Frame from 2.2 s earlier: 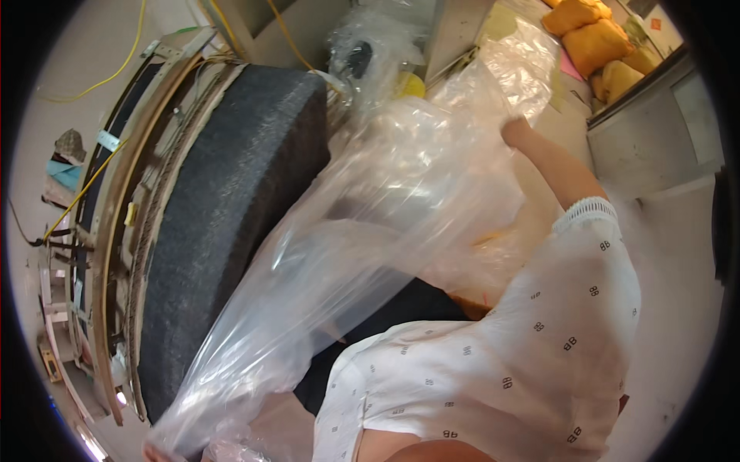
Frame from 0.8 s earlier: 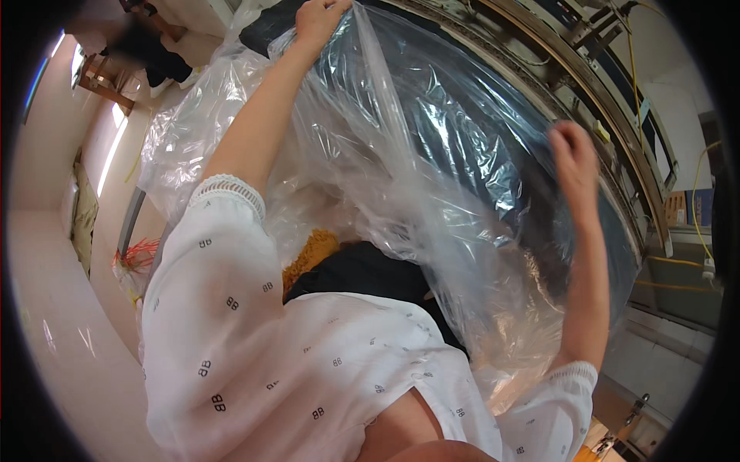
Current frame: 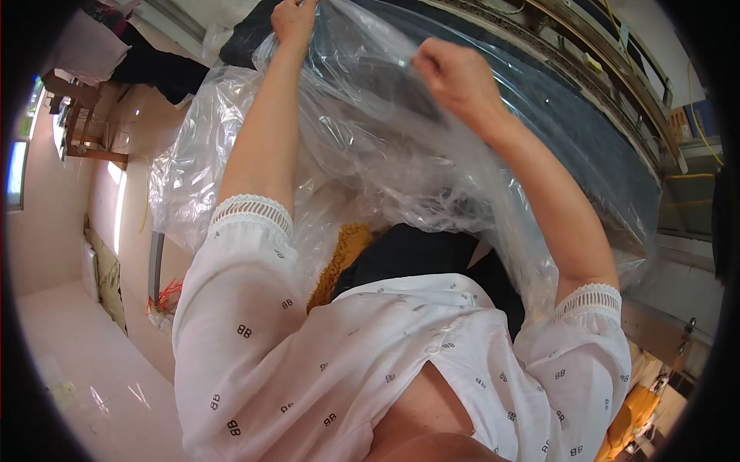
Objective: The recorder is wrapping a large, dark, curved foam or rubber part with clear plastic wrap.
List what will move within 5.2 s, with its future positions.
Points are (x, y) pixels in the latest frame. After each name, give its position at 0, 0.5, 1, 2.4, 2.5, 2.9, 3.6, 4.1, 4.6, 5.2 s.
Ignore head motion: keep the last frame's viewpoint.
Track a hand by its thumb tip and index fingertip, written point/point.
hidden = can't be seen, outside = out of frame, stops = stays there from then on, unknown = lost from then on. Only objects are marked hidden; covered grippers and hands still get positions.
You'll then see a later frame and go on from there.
large clear plastic sheet: (410, 150) (459, 145) (571, 231) (536, 201) (542, 201) (522, 193) (542, 175) (511, 150) (509, 148) (520, 150)
left hand: outside outside outside (240, 20)/(229, 27) (244, 21)/(232, 26) (189, 39)/(184, 38) (194, 35)/(196, 29) outside outside outside
right hand: (419, 64)/(431, 63) (582, 138)/(576, 120) (639, 398)/(650, 389) (661, 239)/(655, 240) (674, 245)/(669, 244) (634, 187)/(636, 193) (690, 180)/(689, 178) (650, 159)/(649, 159) (650, 158)/(654, 168) (649, 180)/(647, 185)

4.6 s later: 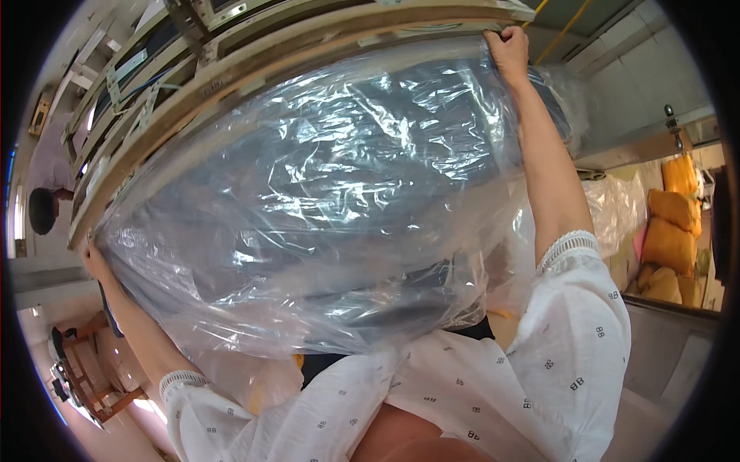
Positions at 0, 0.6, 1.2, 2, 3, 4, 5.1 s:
large clear plastic sheet: (330, 202) (332, 205) (422, 281) (444, 224) (300, 269) (353, 304) (379, 251)
left hand: (90, 239)/(91, 246) (72, 251)/(73, 250) (464, 155)/(450, 143) (112, 311)/(117, 316) (117, 245)/(121, 244) (113, 236)/(110, 235) (105, 252)/(105, 254)
right hand: (487, 32)/(503, 34) (502, 63)/(507, 67) (541, 197)/(550, 195) (634, 97)/(632, 86) (526, 50)/(527, 36) (608, 259)/(603, 249) (591, 183)/(583, 176)

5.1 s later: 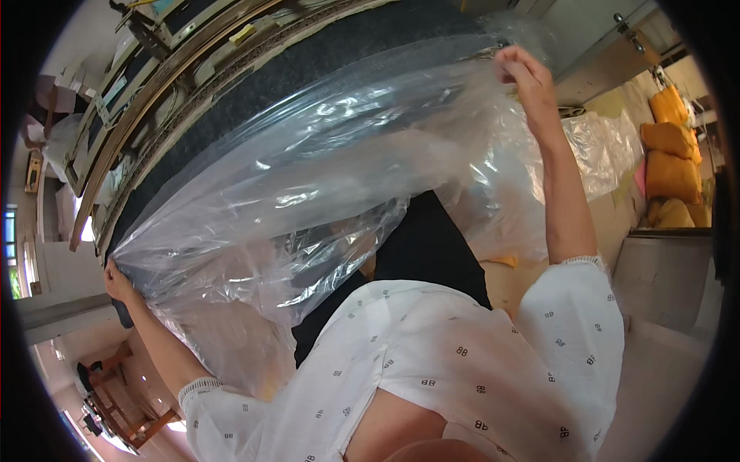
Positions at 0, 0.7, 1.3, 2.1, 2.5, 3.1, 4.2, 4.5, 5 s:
large clear plastic sheet: (330, 185) (323, 194) (308, 197) (274, 169) (280, 157) (276, 158) (327, 166) (358, 142) (405, 134)
left hand: (110, 260)/(110, 265) (109, 284)/(111, 288) (101, 333)/(103, 331) (103, 245)/(106, 245) (103, 229)/(106, 234) (103, 249)/(103, 253) (141, 262)/(134, 256) (350, 113)/(344, 96) (403, 105)/(395, 86)
right hand: (511, 67)/(502, 64) (437, 71)/(436, 74) (426, 63)/(437, 66) outside outside outside (359, 104)/(365, 97) (389, 108)/(373, 99) (434, 134)/(410, 112)

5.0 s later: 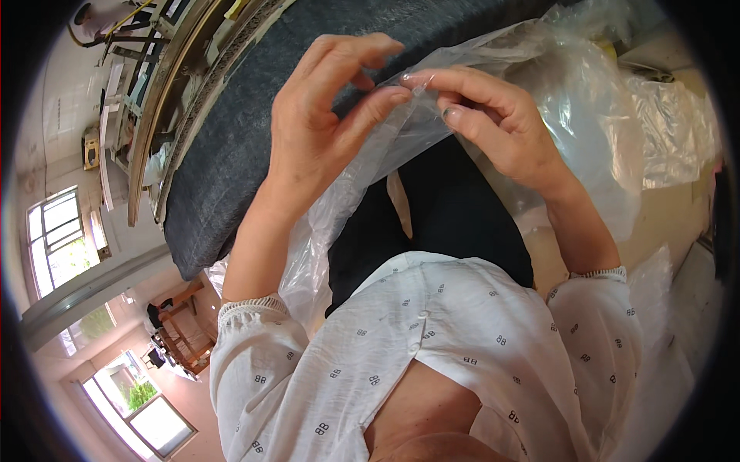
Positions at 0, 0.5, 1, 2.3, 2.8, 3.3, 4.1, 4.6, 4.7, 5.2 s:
large clear plastic sheet: (410, 121) (445, 93) (376, 112) (413, 122) (306, 173) (277, 197) (287, 171) (348, 193) (348, 194) (370, 141)
left hand: (401, 83)/(388, 56) (425, 88)/(421, 78) (291, 107)/(288, 89) (176, 247)/(173, 249) (170, 217)/(167, 213) (165, 202)/(165, 201) (166, 198)/(167, 196) (164, 210)/(165, 210) (164, 206)/(164, 206) (169, 253)/(165, 256)
right hand: (456, 117)/(421, 87) (498, 72)/(481, 49) (459, 92)/(463, 80) outside outside (194, 115)/(200, 107) (226, 266)/(234, 264) (605, 167)/(595, 136) (699, 134)/(693, 103) outside

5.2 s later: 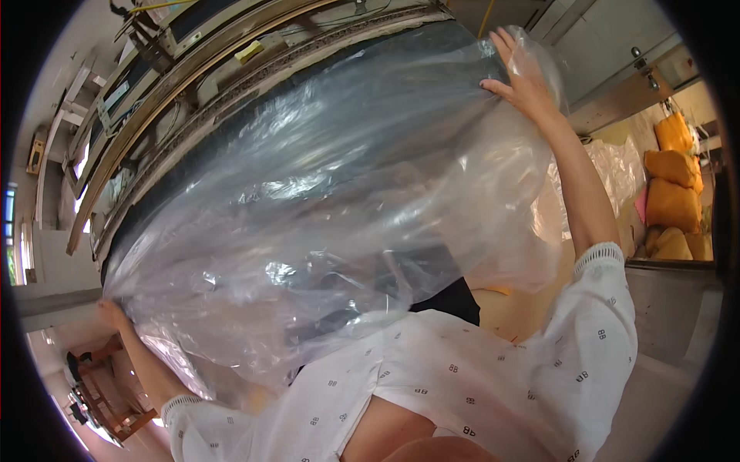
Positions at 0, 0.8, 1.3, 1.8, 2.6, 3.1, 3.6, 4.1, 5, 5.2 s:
large clear plastic sheet: (341, 208) (313, 211) (319, 223) (263, 216) (291, 192) (292, 189) (311, 198) (356, 195) (285, 240) (276, 242)
left hand: (111, 283)/(106, 285) (107, 311)/(107, 314) (133, 397)/(130, 393) (97, 316)/(95, 310) (113, 228)/(113, 236) (111, 243)/(113, 244) (113, 233)/(107, 228) (258, 161)/(253, 168) (181, 306)/(182, 309) (178, 309)/(180, 311)
right hand: (499, 70)/(506, 44) (395, 82)/(394, 53) (379, 55)/(374, 44) outside (440, 7)/(456, 5) outside/(462, 2) (436, 89)/(440, 64) (448, 53)/(460, 34) (362, 118)/(357, 82) (337, 107)/(326, 77)

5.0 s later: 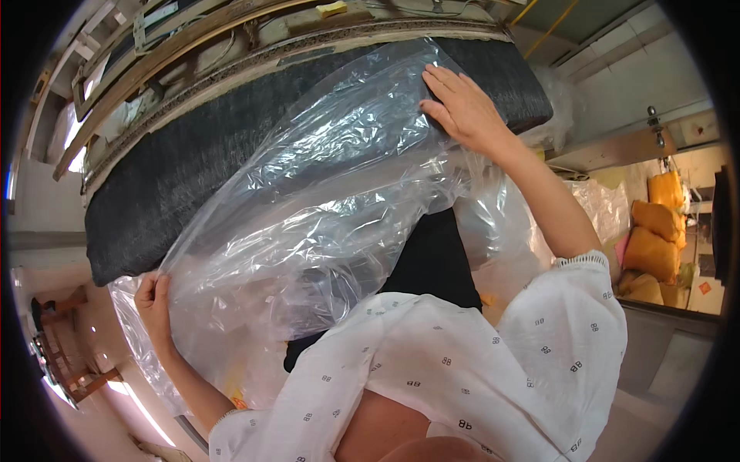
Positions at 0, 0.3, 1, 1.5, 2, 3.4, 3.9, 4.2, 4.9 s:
large clear plastic sheet: (324, 208) (308, 209) (297, 236) (268, 200) (291, 161) (314, 166) (314, 201) (407, 257) (269, 205)
left hand: (166, 276)/(166, 278) (159, 279)/(160, 281) (163, 362)/(163, 363) (84, 275)/(85, 269) (121, 132)/(122, 136) (374, 240)/(373, 207) (78, 254)/(72, 236) (512, 184)/(525, 150) (122, 62)/(128, 49)
right hand: (426, 102)/(428, 68) (404, 85)/(399, 53) (354, 79)/(360, 69) outside (429, 18)/(434, 21) (474, 57)/(474, 55) (516, 134)/(503, 141) (522, 208)/(523, 196) (467, 223)/(467, 185)

